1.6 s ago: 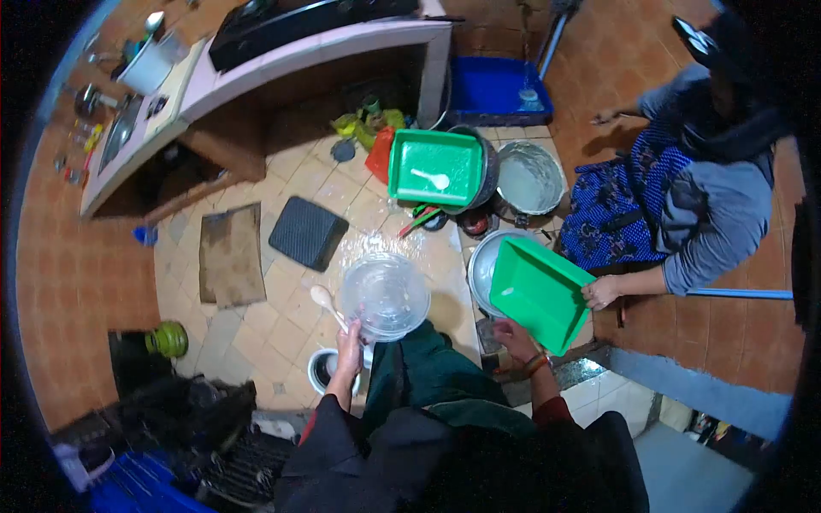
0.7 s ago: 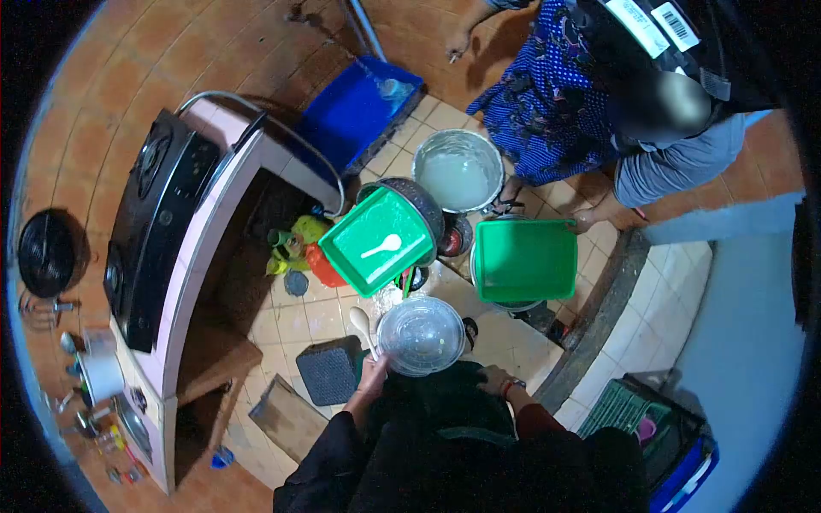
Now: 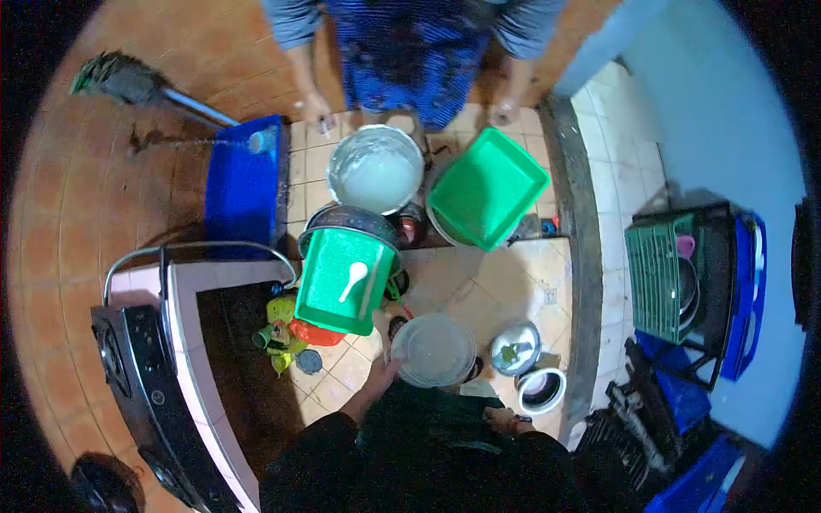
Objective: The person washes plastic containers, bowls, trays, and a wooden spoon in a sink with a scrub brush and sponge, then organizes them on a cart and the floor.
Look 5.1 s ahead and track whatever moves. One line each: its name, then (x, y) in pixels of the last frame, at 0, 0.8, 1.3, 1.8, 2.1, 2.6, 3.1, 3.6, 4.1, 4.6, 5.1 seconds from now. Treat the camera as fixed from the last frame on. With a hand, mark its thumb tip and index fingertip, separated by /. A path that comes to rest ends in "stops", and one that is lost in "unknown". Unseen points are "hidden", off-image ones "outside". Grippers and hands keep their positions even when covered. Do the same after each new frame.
clear plastic container: (434, 351) (471, 317) stops
clear round plastic lid: (434, 349) (472, 316) stops
pale wooden spoon: (382, 333) (449, 298) (448, 299) hidden hidden hidden hidden (416, 291) (406, 285) hidden hidden
yellow and blue sponge: hidden (507, 360) (520, 336) (472, 312) (467, 312) (459, 319) (466, 306) (478, 307) (454, 319) (487, 322) (485, 322)
red spatula: (402, 305) (402, 305) (402, 305) (402, 305) (402, 305) (402, 305) (402, 305) (402, 305) (402, 305) (413, 292) (417, 283)
long green spatula: (393, 290) (393, 290) (393, 290) (393, 290) (393, 290) (393, 290) (393, 290) (393, 290) (393, 290) (393, 290) (423, 272)
left hand: (400, 359)/(403, 357) (454, 317)/(452, 316) (449, 312)/(445, 313) (469, 327)/(470, 332) (459, 328)/(460, 324) (456, 322)/(457, 329) (454, 326)/(452, 337) (420, 298)/(423, 299) (410, 295)/(408, 289) (427, 297)/(411, 287) (419, 296)/(412, 287)
right hand: (486, 420)/(488, 416) (503, 355)/(516, 348) (514, 342)/(526, 330) (472, 311)/(478, 309) (471, 311)/(474, 309) (463, 317)/(465, 312) (461, 307)/(462, 302) (473, 307)/(477, 306) (452, 322)/(455, 316) (484, 320)/(497, 324) (476, 318)/(483, 320)

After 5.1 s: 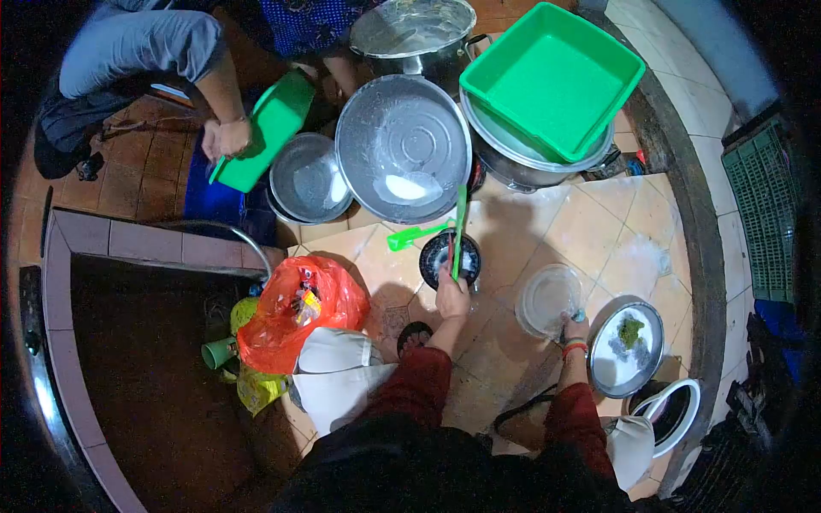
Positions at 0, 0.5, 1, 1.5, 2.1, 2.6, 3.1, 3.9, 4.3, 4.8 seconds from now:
clear plastic container: (549, 304) (544, 305) (543, 304) (542, 303) (541, 304) (539, 305) (536, 307) (529, 304) (547, 292) (548, 292)
clear round plastic lid: (552, 300) (547, 301) (545, 300) (545, 299) (543, 300) (542, 301) (538, 304) (531, 301) (551, 286) (552, 287)
yellow and blue sponge: (577, 317) (572, 319) (571, 317) (569, 316) (569, 316) (569, 313) (566, 316) (561, 311) (577, 293) (605, 348)
red spatula: (453, 256) (419, 204) (424, 175) stops
long green spatula: (459, 231) (426, 208) (423, 171) stops
small green spatula: (414, 235) (414, 235) (427, 229) (392, 200) (405, 188) stops
black bowl: (449, 260) (449, 260) (449, 260) (449, 260) (445, 248) (373, 168) stops
red and black bowl: (473, 173) (473, 173) (473, 173) (473, 173) (473, 173) (473, 173) (480, 172) (370, 162) stops
brown perforated basket: hidden hidden hidden hidden hidden hidden hidden (484, 167) (471, 181) (456, 181)
left hand: (456, 277)/(443, 261) (411, 200)/(400, 194) (412, 244)/(401, 232) (376, 208)/(369, 201) (425, 239)/(427, 227) (478, 210)/(477, 207) (482, 188)/(479, 177) (503, 199)/(503, 193) (487, 194)/(464, 178) (458, 189)/(452, 182)
right hand: (562, 312)/(573, 315) (557, 315)/(570, 316) (555, 312)/(571, 315) (554, 313)/(569, 313) (554, 313)/(568, 311) (554, 314)/(562, 308) (552, 316)/(563, 311) (552, 311)/(562, 299) (575, 294)/(590, 281) (598, 349)/(604, 352)

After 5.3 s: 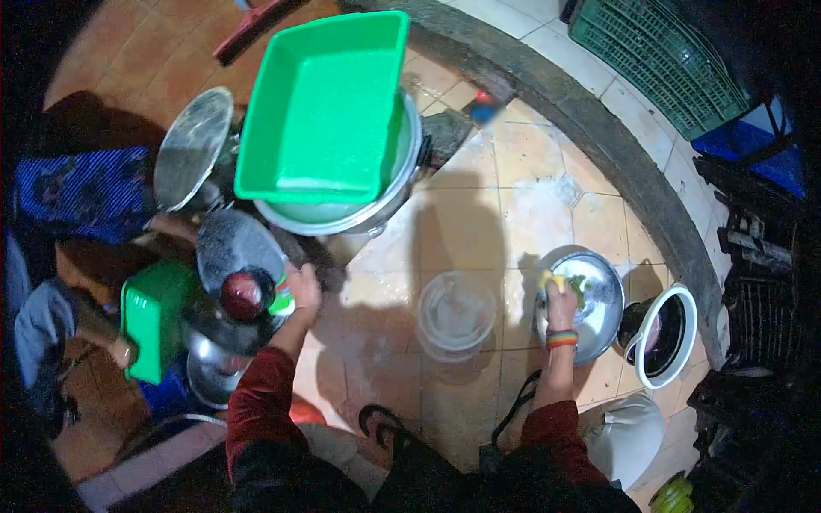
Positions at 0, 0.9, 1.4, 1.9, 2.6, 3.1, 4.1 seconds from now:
clear plastic container: (455, 318) hidden hidden hidden (452, 328) (434, 358) (434, 358)
clear round plastic lid: (457, 310) hidden hidden hidden (458, 311) (443, 346) (461, 362)
yellow and blue sponge: (553, 281) (473, 355) hidden hidden (497, 312) (498, 319) (568, 298)
brown perforated basket: (312, 265) (410, 370) (460, 368) (444, 345) (261, 292) stops
left hand: (309, 268)/(302, 260) (396, 467)/(400, 446) (402, 439)/(413, 411) (392, 411)/(405, 396) (271, 320)/(253, 317) (399, 357)/(401, 334) (430, 372)/(435, 361)
right hand: (549, 281)/(550, 279) (462, 376)/(463, 352) (417, 447)/(410, 423) (410, 408)/(413, 381) (492, 307)/(506, 306) (490, 314)/(489, 313) (557, 300)/(563, 300)

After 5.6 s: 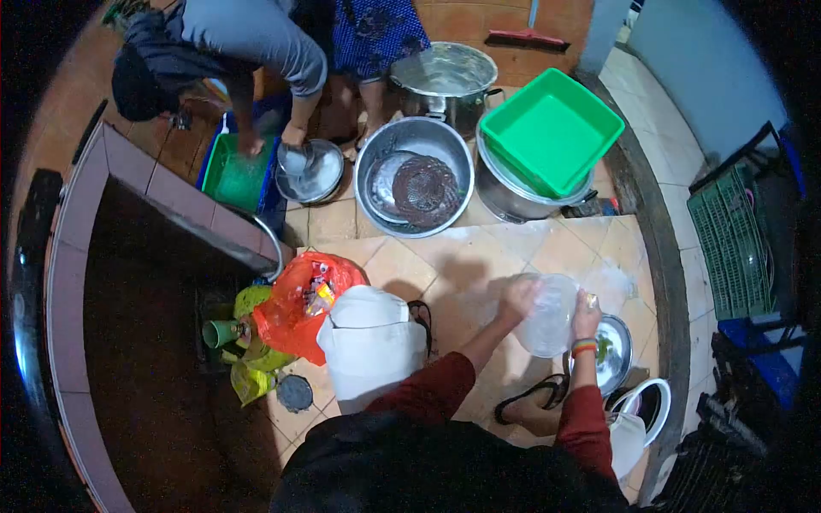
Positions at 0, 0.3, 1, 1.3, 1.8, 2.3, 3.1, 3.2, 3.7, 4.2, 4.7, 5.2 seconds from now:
clear plastic container: (538, 298) (538, 298) (538, 298) (538, 298) (538, 298) (538, 298) (525, 314) (529, 308) (539, 295) (545, 300) (545, 298) (553, 290)
clear round plastic lid: (548, 314) (530, 317) (554, 320) (547, 322) (543, 303) (497, 232) (434, 194) stops
yellow and blue sponge: (591, 301) hidden hidden hidden hidden hidden hidden hidden hidden hidden (542, 284) (566, 307)
left hand: (538, 289)/(534, 291) (519, 290)/(524, 292) (550, 309)/(559, 295) (547, 318)/(554, 313) (530, 285)/(539, 288) (467, 222)/(469, 228) (506, 307)/(501, 304) (514, 298)/(509, 290) (528, 288)/(526, 275) (517, 288)/(520, 283) (523, 287)/(519, 270) (523, 284)/(523, 278)
right hand: (581, 292)/(578, 296) (524, 308)/(524, 292) (558, 286)/(553, 284) (568, 280)/(566, 285) (532, 285)/(538, 277) (536, 274)/(543, 273) (573, 366)/(560, 365) (575, 356)/(566, 354) (517, 303)/(522, 295) (516, 310)/(516, 301) (537, 312)/(543, 308) (524, 310)/(525, 309)

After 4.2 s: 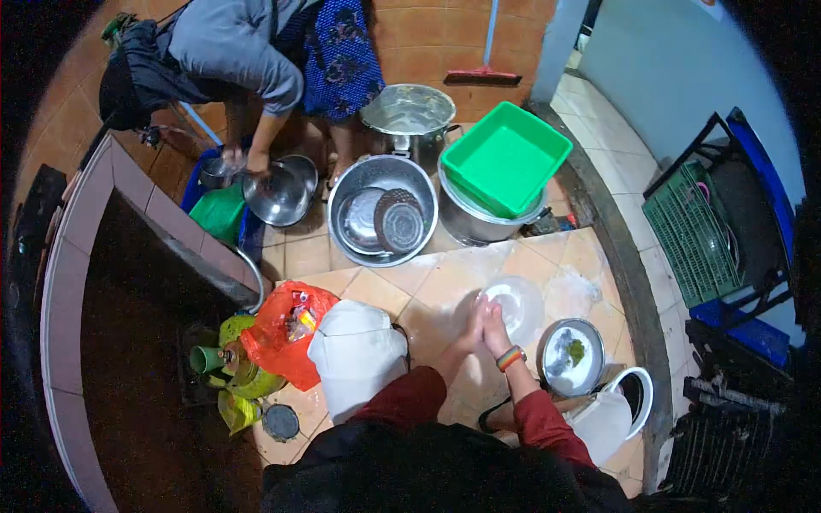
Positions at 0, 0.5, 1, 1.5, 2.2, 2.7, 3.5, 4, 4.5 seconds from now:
clear plastic container: (512, 309) (513, 303) (517, 292) (529, 306) (509, 288) (495, 294) (492, 307) (499, 294) (504, 270)
yellow and blue sponge: hidden (506, 290) (531, 307) hidden hidden hidden hidden hidden hidden
left hand: (484, 298)/(487, 295) (489, 293)/(484, 280) (488, 289)/(488, 286) (503, 310)/(499, 300) (492, 300)/(487, 284) (471, 290)/(468, 280) (482, 295)/(478, 294) (497, 297)/(493, 299) (510, 305)/(505, 303)
right hand: (485, 314)/(484, 308) (504, 315)/(509, 312) (493, 315)/(493, 314) (500, 287)/(502, 286) (497, 329)/(487, 316) (502, 332)/(488, 319) (493, 335)/(493, 325) (495, 296)/(502, 294) (503, 295)/(495, 291)

